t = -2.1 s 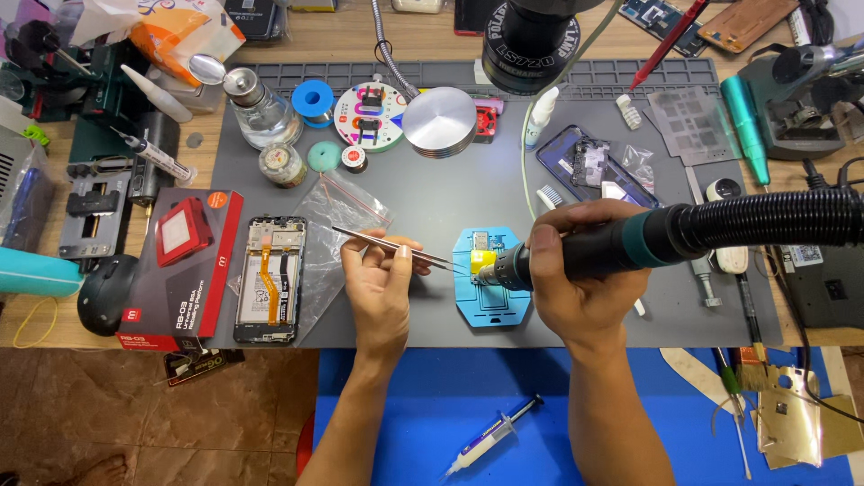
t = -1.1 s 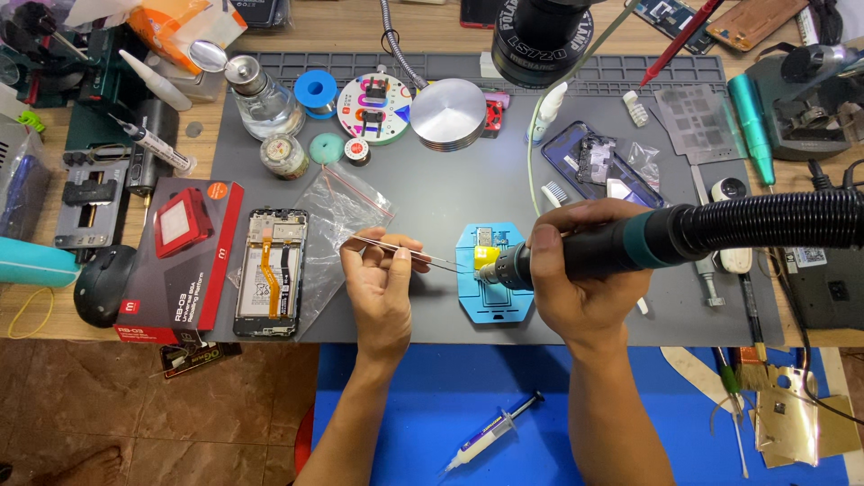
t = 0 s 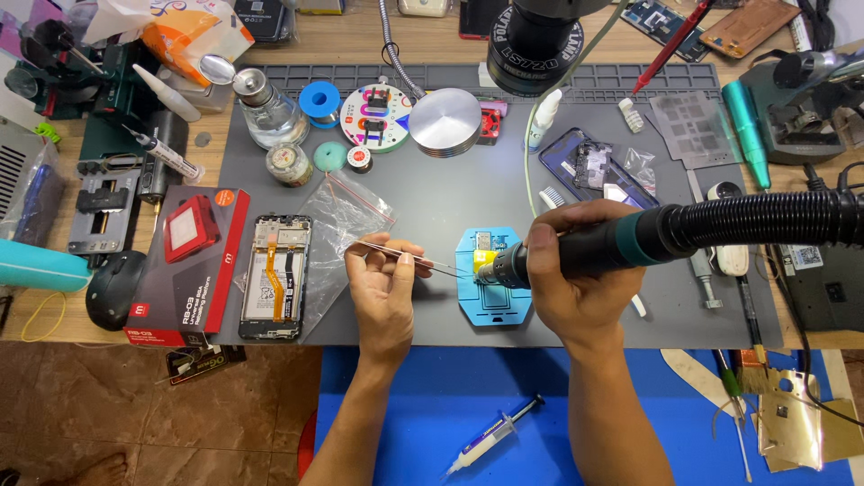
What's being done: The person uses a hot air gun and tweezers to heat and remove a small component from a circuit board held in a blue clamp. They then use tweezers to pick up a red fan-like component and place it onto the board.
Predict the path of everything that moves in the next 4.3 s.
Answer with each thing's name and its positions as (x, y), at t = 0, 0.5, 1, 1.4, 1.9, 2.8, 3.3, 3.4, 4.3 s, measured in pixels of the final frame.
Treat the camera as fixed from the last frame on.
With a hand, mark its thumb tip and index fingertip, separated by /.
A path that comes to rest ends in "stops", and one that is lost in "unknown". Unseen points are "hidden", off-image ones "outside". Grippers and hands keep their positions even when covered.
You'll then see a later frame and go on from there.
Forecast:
black and teal hot air gun: (602, 247) (603, 244) (606, 245) (609, 242) (613, 240) (631, 225) (638, 221) stops
right hand: (540, 221)/(565, 212) (542, 221)/(567, 211) (544, 219)/(569, 211) (548, 218)/(573, 210) (548, 219)/(573, 208) (563, 207)/(590, 197) (568, 204)/(596, 193) stops

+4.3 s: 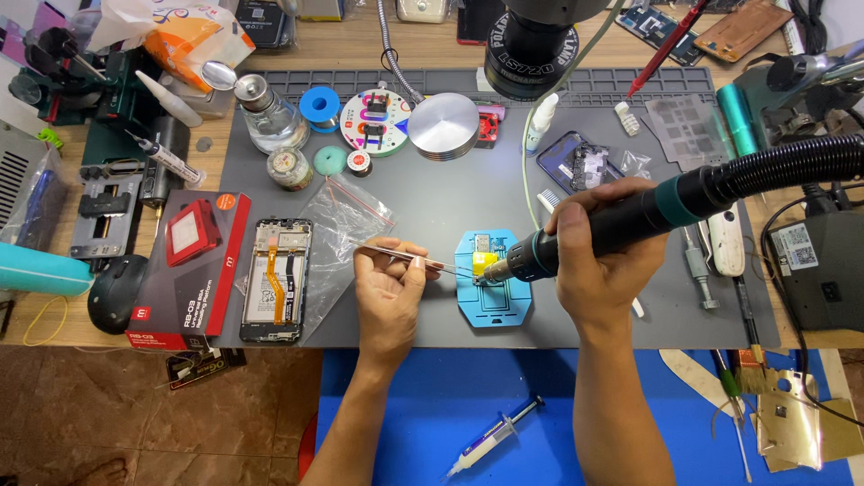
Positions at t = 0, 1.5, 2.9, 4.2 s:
black and teal hot air gun: (635, 217) (616, 232) stops
left hand: (421, 261)/(398, 245) (412, 259)/(390, 245) (407, 257)/(382, 233) (412, 255)/(392, 235)
right hand: (569, 204)/(595, 191) (551, 215)/(576, 206) stops

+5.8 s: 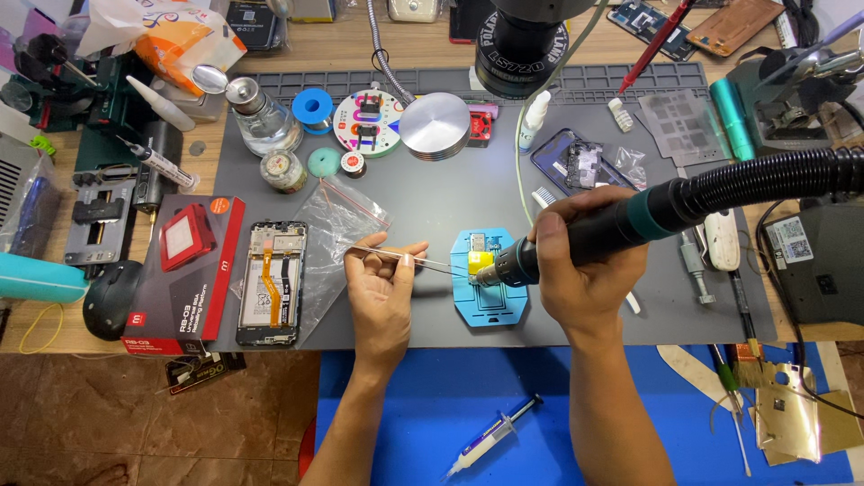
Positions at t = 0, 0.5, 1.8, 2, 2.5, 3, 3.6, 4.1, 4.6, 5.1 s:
black and teal hot air gun: (612, 228) (618, 227) (617, 227) (618, 226) (618, 227) (607, 234) (603, 238) (592, 246) (585, 249) (585, 250)
right hand: (547, 212)/(571, 202) (549, 209)/(576, 198) (552, 210)/(576, 196) (551, 209)/(577, 197) (552, 210)/(578, 197) (541, 216)/(566, 206) (541, 219)/(564, 208) (535, 222)/(556, 210) (529, 224)/(551, 217) (528, 227)/(550, 216)

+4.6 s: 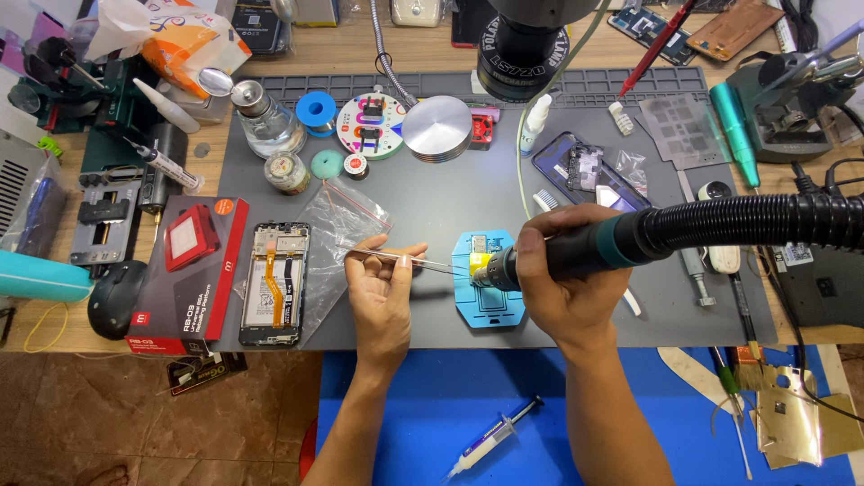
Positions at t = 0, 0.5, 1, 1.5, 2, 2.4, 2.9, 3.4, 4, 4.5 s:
left hand: (406, 259)/(386, 240) (406, 259)/(386, 240) (406, 259)/(387, 240) (408, 261)/(385, 239) (408, 259)/(391, 238) (402, 257)/(387, 238) (405, 259)/(386, 236) (405, 259)/(385, 235) (403, 258)/(369, 232) (409, 260)/(381, 231)

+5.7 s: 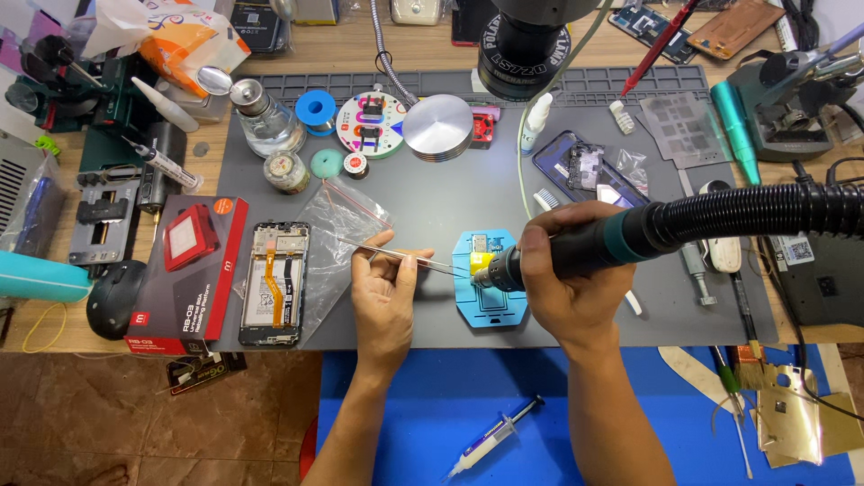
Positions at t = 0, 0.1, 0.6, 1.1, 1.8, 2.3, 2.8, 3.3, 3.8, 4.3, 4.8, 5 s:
black and teal hot air gun: (591, 247) (596, 247) (596, 247) (597, 246) (591, 247) (601, 243) (612, 237) stops
left hand: (411, 260)/(392, 237) (411, 260)/(393, 236) (410, 259)/(391, 236) (403, 257)/(383, 233) (409, 257)/(386, 230) (414, 261)/(399, 237) (424, 261)/(396, 235) (430, 263)/(400, 234) stops
right hand: (533, 225)/(554, 215) (534, 223)/(555, 213) (539, 221)/(560, 214) (538, 223)/(558, 214) (533, 223)/(555, 215) (543, 224)/(565, 214) (547, 220)/(572, 211) stops

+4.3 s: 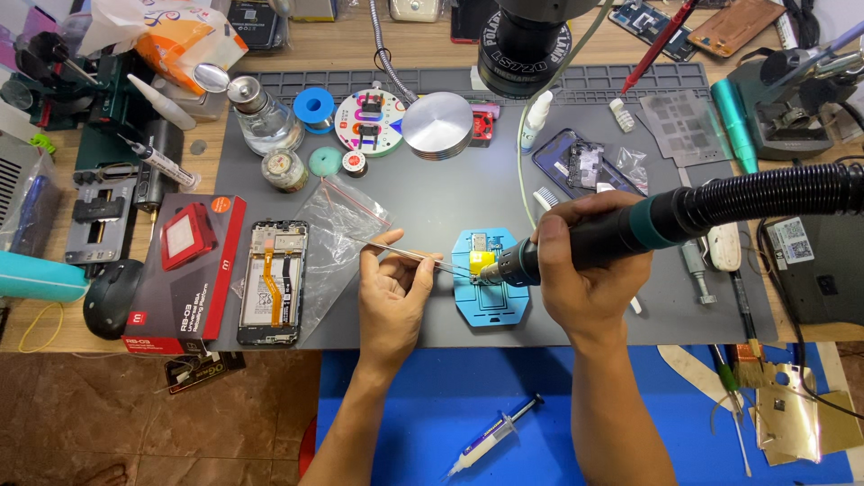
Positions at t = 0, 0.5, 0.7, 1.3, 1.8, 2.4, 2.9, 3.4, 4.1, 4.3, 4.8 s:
black and teal hot air gun: (616, 234) (616, 235) (616, 235) (617, 235) (617, 234) (617, 234) (620, 232) (617, 234) (600, 244) stops
left hand: (433, 264)/(402, 233) (433, 264)/(401, 233) (433, 264)/(402, 232) (433, 264)/(403, 232) (425, 269)/(395, 243) (431, 272)/(396, 249) (433, 271)/(398, 248) (426, 269)/(391, 247) (413, 265)/(381, 247) (415, 265)/(381, 246) (419, 267)/(385, 246)

